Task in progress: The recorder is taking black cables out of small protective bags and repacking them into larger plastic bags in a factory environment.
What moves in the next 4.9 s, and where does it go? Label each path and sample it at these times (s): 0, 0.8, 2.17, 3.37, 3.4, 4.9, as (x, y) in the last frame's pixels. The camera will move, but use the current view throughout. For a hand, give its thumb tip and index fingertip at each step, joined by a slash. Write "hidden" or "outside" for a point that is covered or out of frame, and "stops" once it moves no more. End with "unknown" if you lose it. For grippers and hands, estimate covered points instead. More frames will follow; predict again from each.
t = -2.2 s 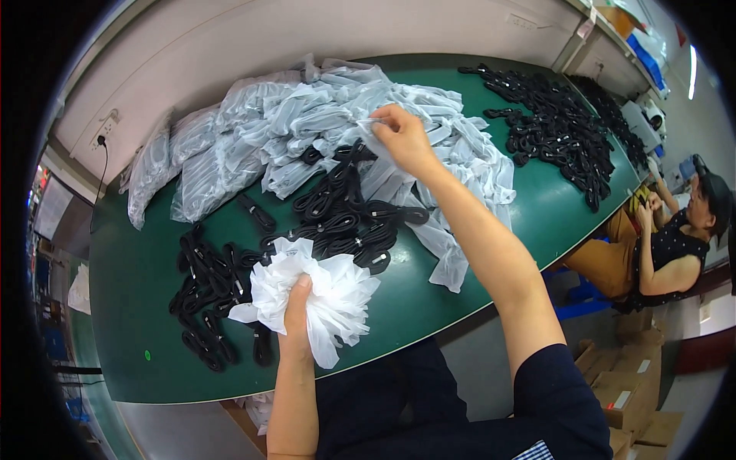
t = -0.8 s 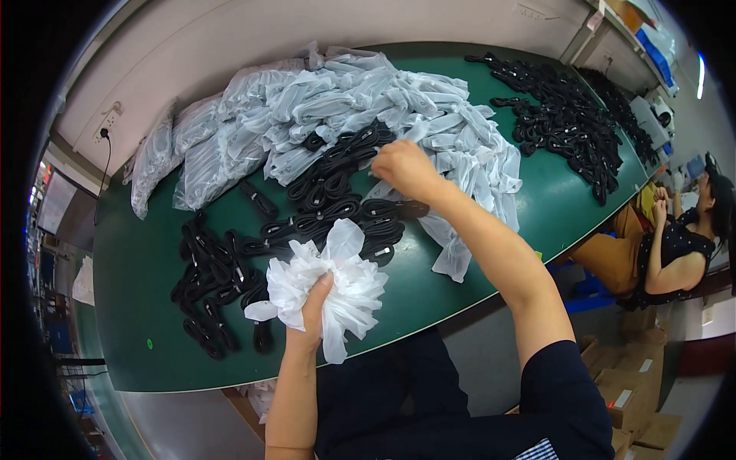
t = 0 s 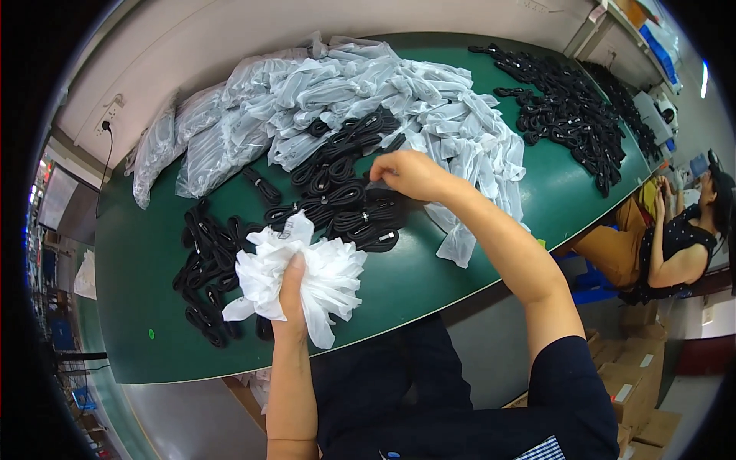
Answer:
bunch of empty white bags: (299, 276) (317, 270) (325, 273) (355, 267) (359, 269) (346, 282)
small white protective bag: (381, 187) (364, 156) hidden hidden hidden hidden
small white protective bag: hidden hidden hidden (390, 191) (380, 207) hidden
left hand: (298, 257)/(291, 237) (324, 258)/(309, 228) (350, 255)/(296, 200) (370, 256)/(352, 210) (373, 255)/(360, 215) (347, 279)/(339, 251)
right hand: (384, 177)/(373, 172) (365, 134)/(361, 135) (335, 165)/(335, 165) (407, 165)/(412, 177) (400, 178)/(404, 189) (399, 135)/(398, 129)

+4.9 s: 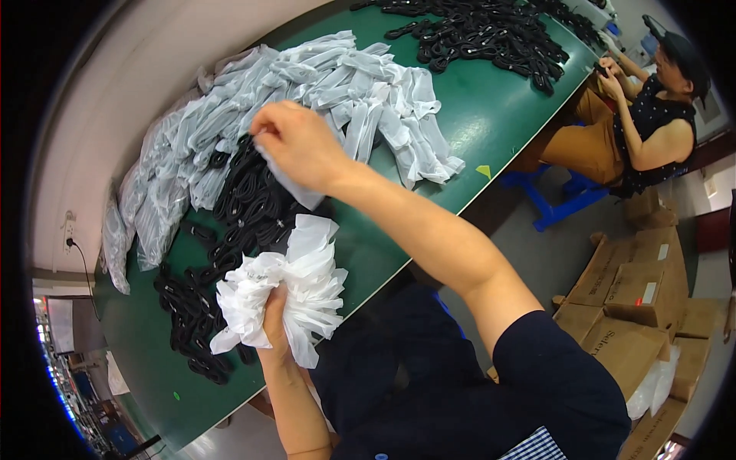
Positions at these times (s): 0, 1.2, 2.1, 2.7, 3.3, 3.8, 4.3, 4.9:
bunch of empty white bags: (282, 290) (273, 286) (245, 284) (261, 289) (269, 282) (250, 274) (258, 285) (272, 280)
small white protective bag: hidden hidden hidden (381, 65) (261, 127) (236, 218) hidden hidden
small white protective bag: hidden hidden hidden hidden hidden hidden (362, 157) (259, 118)
left hand: (281, 287)/(265, 264) (274, 283)/(257, 261) (241, 285)/(213, 253) (253, 290)/(249, 266) (267, 281)/(247, 260) (256, 277)/(243, 262) (259, 290)/(244, 273) (286, 284)/(237, 256)
right hand: (264, 136)/(261, 130) (274, 105)/(276, 100) (358, 64)/(352, 58) (392, 53)/(391, 47) (272, 114)/(274, 110) (278, 161)/(276, 157) (346, 143)/(355, 135) (260, 94)/(269, 101)

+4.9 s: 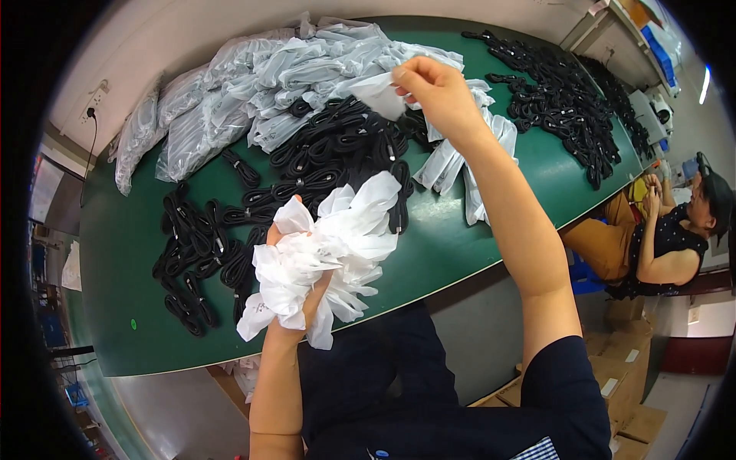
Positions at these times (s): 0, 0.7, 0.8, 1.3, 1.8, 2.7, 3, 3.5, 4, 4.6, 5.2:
bunch of empty white bags: (320, 255) (308, 256) (310, 258) (311, 265) (323, 257) (317, 262) (328, 241) (330, 243) (324, 236) (331, 239) (333, 244)
small white protective bag: hidden (423, 170) (417, 138) (348, 178) (349, 201) hidden hidden hidden hidden hidden hidden
small white protective bag: hidden hidden hidden (461, 167) (447, 159) (332, 190) hidden hidden hidden hidden hidden
small white protective bag: hidden hidden hidden (442, 123) (442, 123) (442, 123) (441, 122) (411, 86) hidden hidden hidden
small white protective bag: hidden hidden hidden hidden hidden hidden hidden hidden (418, 101) (389, 75) hidden
left hand: (331, 265)/(292, 215) (307, 257)/(270, 211) (309, 261)/(293, 228) (323, 265)/(312, 228) (323, 267)/(316, 240) (325, 252)/(307, 211) (319, 248)/(314, 226) (333, 247)/(306, 200) (325, 252)/(312, 223) (330, 258)/(310, 220) (320, 260)/(316, 235)
right hand: (395, 73)/(394, 84) (429, 168)/(427, 163) (423, 139)/(424, 133) (354, 220)/(342, 217) (446, 174)/(446, 171) (329, 233)/(318, 228) (450, 133)/(444, 120) (409, 69)/(414, 69) (421, 102)/(422, 94) (392, 71)/(396, 72) (448, 116)/(450, 112)

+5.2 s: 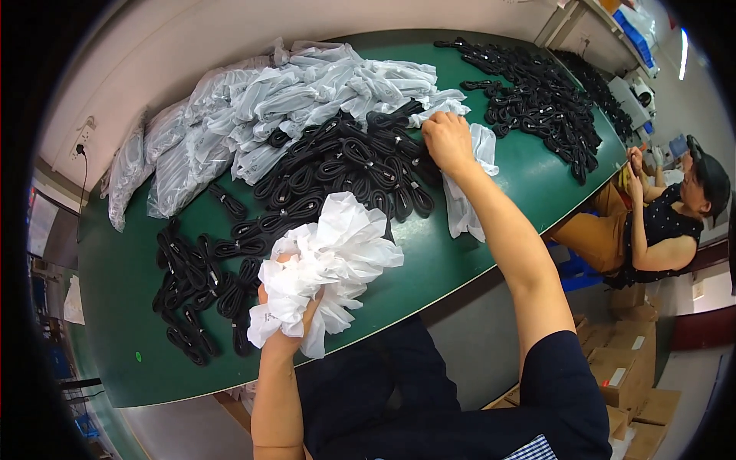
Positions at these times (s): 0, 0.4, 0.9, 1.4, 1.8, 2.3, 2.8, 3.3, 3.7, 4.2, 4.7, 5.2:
bunch of empty white bags: (322, 270) (319, 269) (316, 261) (315, 271) (319, 267) (320, 268) (326, 275) (324, 267) (321, 271) (326, 265) (334, 271) (324, 287)
small white protective bag: (423, 117) (374, 109) hidden hidden hidden hidden hidden hidden hidden hidden hidden hidden
small white protective bag: hidden hidden (428, 116) (437, 122) (435, 115) (430, 114) (331, 197) hidden hidden hidden hidden hidden
small white protective bag: hidden hidden hidden hidden hidden hidden (430, 107) (440, 123) (421, 101) (331, 199) (337, 200) hidden
small white protective bag: hidden hidden hidden hidden hidden hidden hidden (442, 128) (442, 128) (442, 128) (450, 137) (327, 210)
left hand: (311, 286)/(304, 263) (318, 282)/(303, 253) (306, 281)/(300, 257) (308, 296)/(292, 271) (311, 291)/(299, 269) (323, 291)/(310, 266) (339, 278)/(325, 248) (318, 283)/(310, 262) (324, 292)/(302, 264) (326, 286)/(315, 262) (332, 291)/(322, 267) (339, 294)/(325, 264)
right hand: (424, 131)/(427, 127) (379, 86)/(380, 89) (420, 93)/(419, 92) (454, 111)/(452, 112) (451, 93)/(453, 97) (446, 96)/(450, 102) (343, 184)/(335, 181) (457, 109)/(468, 110) (429, 76)/(427, 79) (400, 143)/(402, 145) (448, 109)/(453, 114) (333, 215)/(328, 211)

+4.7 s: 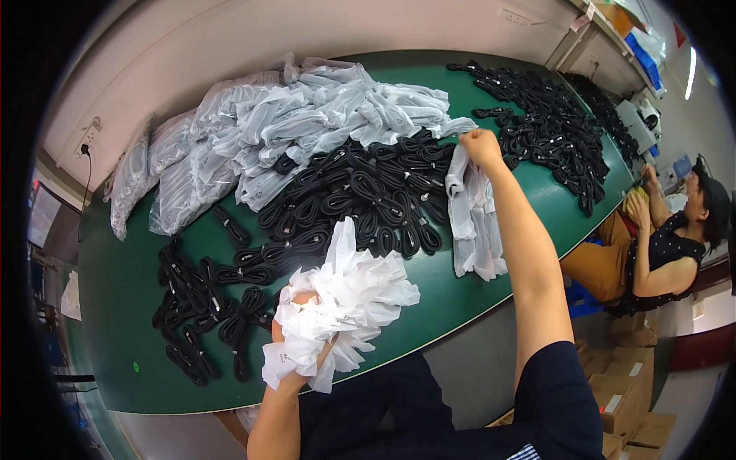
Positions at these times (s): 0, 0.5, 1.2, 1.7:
bunch of empty white bags: (337, 307) (326, 323) (343, 319) (339, 316)
small white protective bag: (458, 167) (335, 267) hidden hidden
small white protective bag: (461, 215) (461, 215) (454, 205) (453, 199)
left hand: (334, 327)/(325, 303) (341, 330)/(328, 301) (336, 334)/(336, 313) (329, 331)/(326, 313)
right hand: (457, 138)/(461, 143) (339, 260)/(334, 255) (448, 167)/(455, 161) (451, 160)/(453, 161)

